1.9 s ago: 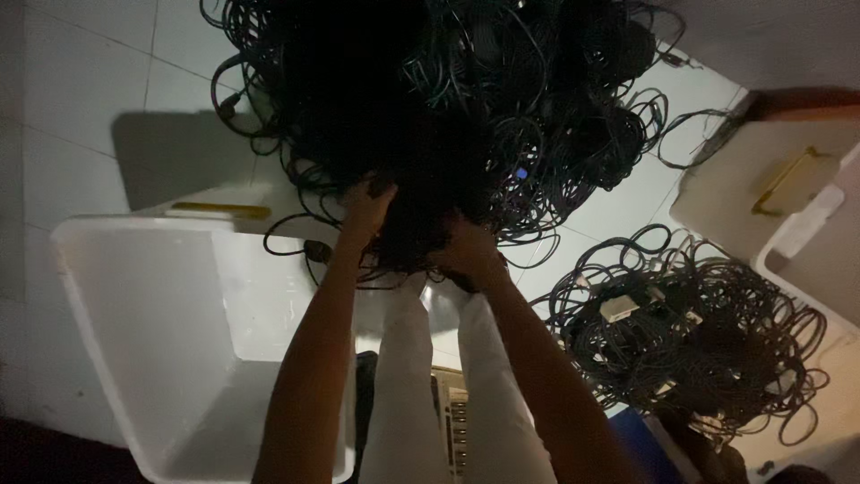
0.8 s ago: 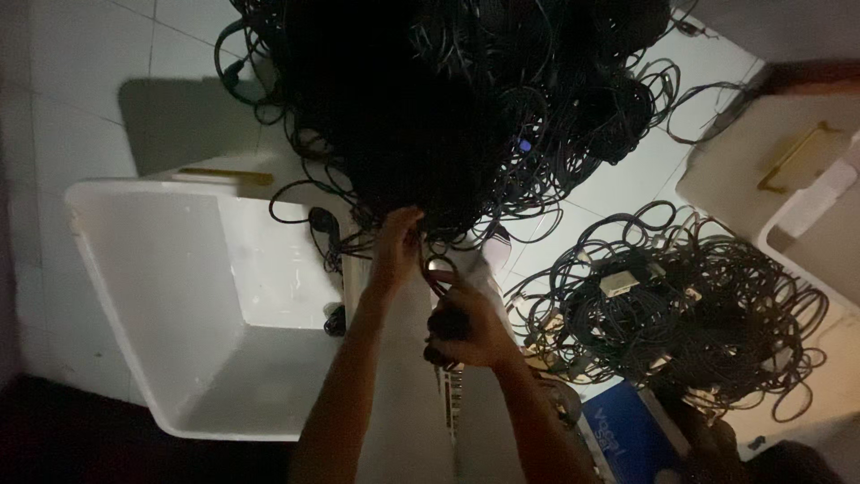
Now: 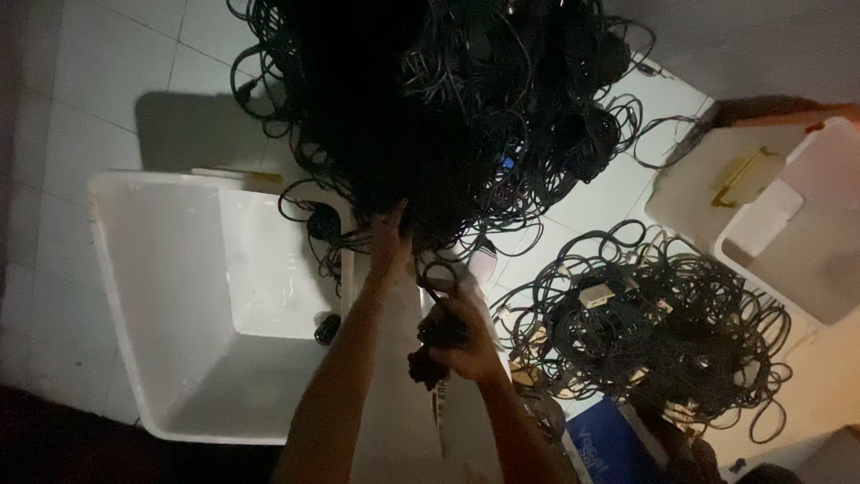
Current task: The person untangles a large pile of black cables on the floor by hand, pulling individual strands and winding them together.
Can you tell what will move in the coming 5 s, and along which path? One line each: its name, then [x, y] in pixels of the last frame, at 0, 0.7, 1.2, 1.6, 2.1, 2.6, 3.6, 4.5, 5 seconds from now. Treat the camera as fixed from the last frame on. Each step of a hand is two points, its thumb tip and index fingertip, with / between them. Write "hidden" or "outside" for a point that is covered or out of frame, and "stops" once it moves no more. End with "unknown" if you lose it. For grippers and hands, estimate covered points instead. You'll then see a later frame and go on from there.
coiled black cable bundle: [438, 343] [467, 261] [452, 265] [444, 316] [421, 314] [425, 316] [482, 350] [435, 309] [459, 356]
left hand: [411, 230]/[401, 204] [424, 233]/[422, 227] [429, 250]/[427, 239] [390, 200]/[396, 193] [418, 215]/[411, 223] [397, 200]/[400, 202] [447, 448]/[432, 394] [312, 269]/[331, 287] [427, 309]/[429, 302]
right hand: [433, 354]/[442, 302] [495, 247]/[492, 197] [445, 261]/[460, 201] [433, 337]/[429, 302] [409, 333]/[399, 293] [408, 327]/[413, 306] [508, 350]/[506, 312] [462, 316]/[456, 281] [486, 471]/[447, 402]

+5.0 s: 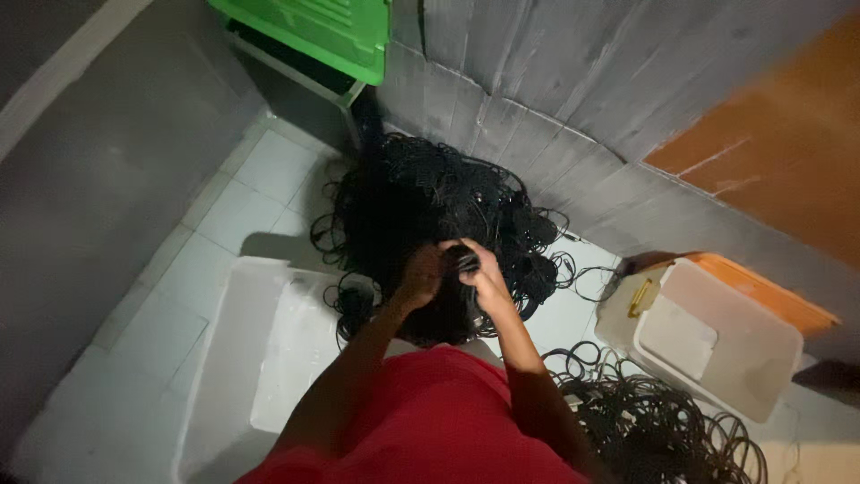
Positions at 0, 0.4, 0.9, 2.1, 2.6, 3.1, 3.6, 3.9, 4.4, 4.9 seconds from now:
coiled black cable bundle: [458, 265] [464, 291] [467, 326] [436, 318] [463, 291] [454, 308] [443, 309] [456, 315] [478, 313] [465, 312]
left hand: [443, 268]/[444, 265] [432, 285]/[430, 279] [432, 296]/[428, 283] [431, 302]/[423, 301] [412, 283]/[408, 280] [411, 285]/[407, 293] [422, 292]/[414, 307] [413, 294]/[414, 302] [406, 286]/[406, 288] [432, 291]/[422, 278]
right hand: [468, 283]/[449, 252] [468, 287]/[458, 267] [471, 322]/[474, 301] [430, 309]/[432, 295] [454, 283]/[471, 270] [446, 292]/[460, 282] [429, 297]/[438, 287] [456, 298]/[457, 296] [491, 291]/[488, 294] [472, 313]/[470, 298]

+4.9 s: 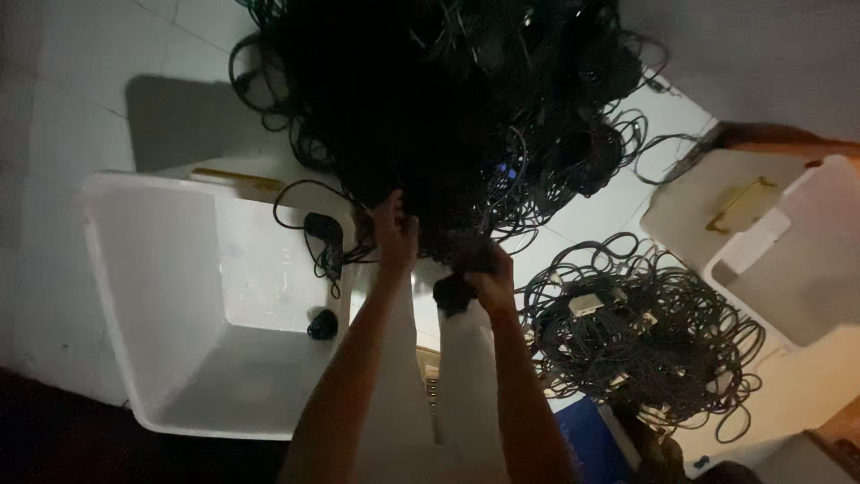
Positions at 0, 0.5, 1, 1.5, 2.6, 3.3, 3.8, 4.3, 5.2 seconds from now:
coiled black cable bundle: [462, 273] [447, 288] [451, 250] [467, 236] [452, 146] [426, 167] [411, 194] [412, 206] [393, 246]
left hand: [414, 216]/[399, 193] [425, 210]/[420, 194] [399, 199]/[388, 181] [396, 197]/[395, 192] [394, 197]/[394, 184] [395, 196]/[392, 193] [397, 203]/[392, 205] [389, 203]/[389, 206] [382, 237]/[387, 241]
right hand: [472, 278]/[470, 246] [454, 281]/[460, 244] [460, 235]/[459, 220] [478, 209]/[474, 194] [447, 136]/[466, 130] [414, 164]/[435, 148] [405, 172]/[430, 157] [393, 215]/[425, 172] [444, 167]/[448, 153]

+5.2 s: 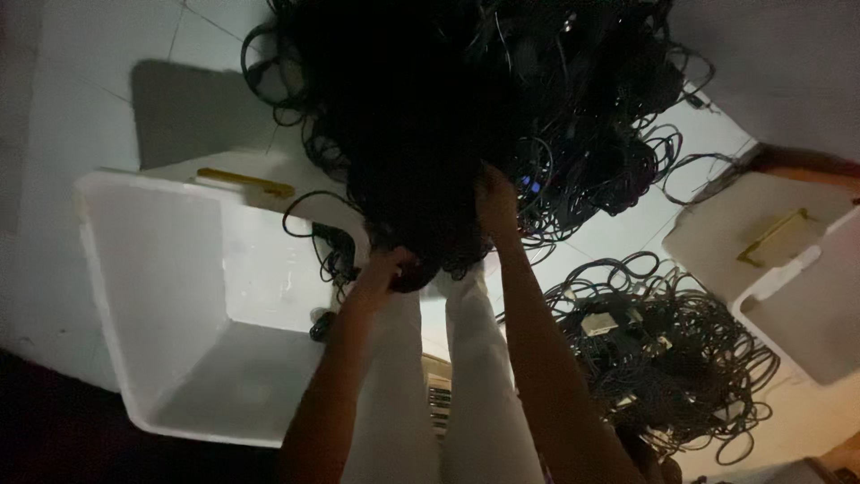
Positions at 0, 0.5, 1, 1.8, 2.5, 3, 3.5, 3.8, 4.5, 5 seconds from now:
coiled black cable bundle: [418, 263] [454, 332] [471, 380] [481, 405] [534, 393] [475, 325] [484, 385] [487, 350] [531, 290] [497, 262]
left hand: [407, 254]/[410, 256] [460, 360]/[449, 310] [479, 413]/[471, 351] [465, 399]/[442, 333] [460, 368]/[455, 344] [453, 379]/[431, 364] [511, 406]/[503, 373] [475, 345]/[475, 314] [486, 314]/[484, 296] [488, 301]/[469, 285]
right hand: [478, 184]/[484, 168] [489, 306]/[456, 297] [492, 409]/[458, 338] [500, 406]/[485, 359] [540, 403]/[560, 369] [486, 330]/[504, 297] [499, 345]/[485, 327] [550, 343]/[486, 327] [544, 340]/[559, 312] [481, 287]/[522, 270]

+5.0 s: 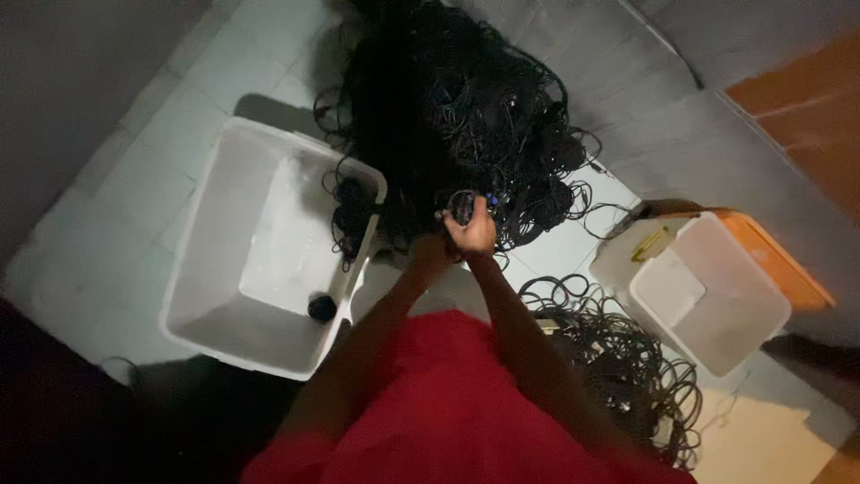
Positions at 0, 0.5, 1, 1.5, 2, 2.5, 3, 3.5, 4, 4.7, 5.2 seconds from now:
coiled black cable bundle: [461, 212] [461, 250] [447, 244] [435, 263] [424, 264] [464, 236] [471, 229] [465, 236] [457, 304] [455, 319] [454, 262]
left hand: [461, 255]/[448, 245] [461, 258]/[456, 231] [455, 223]/[448, 210] [447, 217]/[446, 208] [444, 212]/[442, 201] [439, 252]/[440, 237] [443, 265]/[450, 248] [439, 288]/[434, 282] [462, 271]/[455, 264] [422, 250]/[414, 243] [411, 260]/[409, 263]
right hand: [446, 212]/[471, 204] [451, 237]/[460, 237] [451, 240]/[446, 242] [442, 259]/[440, 246] [438, 265]/[435, 239] [453, 257]/[461, 211] [470, 233]/[481, 206] [451, 253]/[487, 223] [483, 272]/[462, 276] [465, 319]/[469, 294] [457, 258]/[458, 252]

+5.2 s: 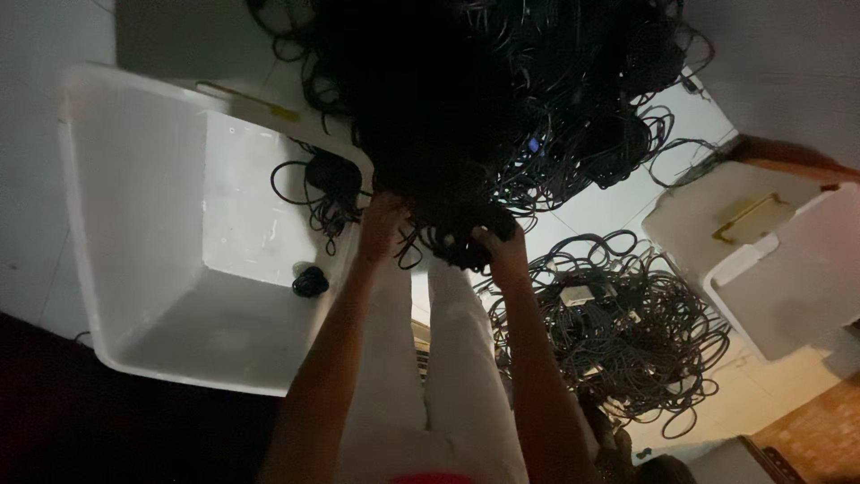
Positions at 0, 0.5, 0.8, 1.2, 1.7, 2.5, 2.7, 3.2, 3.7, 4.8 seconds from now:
coiled black cable bundle: [469, 234] [453, 223] [456, 201] [442, 193] [431, 195] [425, 180] hidden hidden hidden hidden
left hand: [404, 206]/[400, 207] [390, 204]/[404, 199] [402, 211]/[407, 207] [415, 193]/[413, 184] [399, 196]/[402, 188] [416, 198]/[409, 182] [425, 192]/[413, 175] [427, 190]/[412, 179] [429, 196]/[415, 179] [420, 226]/[413, 202]
right hand: [475, 232]/[475, 219] [448, 220]/[463, 201] [443, 202]/[462, 180] [431, 198]/[447, 167] [433, 205]/[445, 176] [416, 194]/[449, 168] [415, 227]/[417, 214] [422, 223]/[426, 213] [423, 229]/[417, 223] [428, 247]/[431, 236]

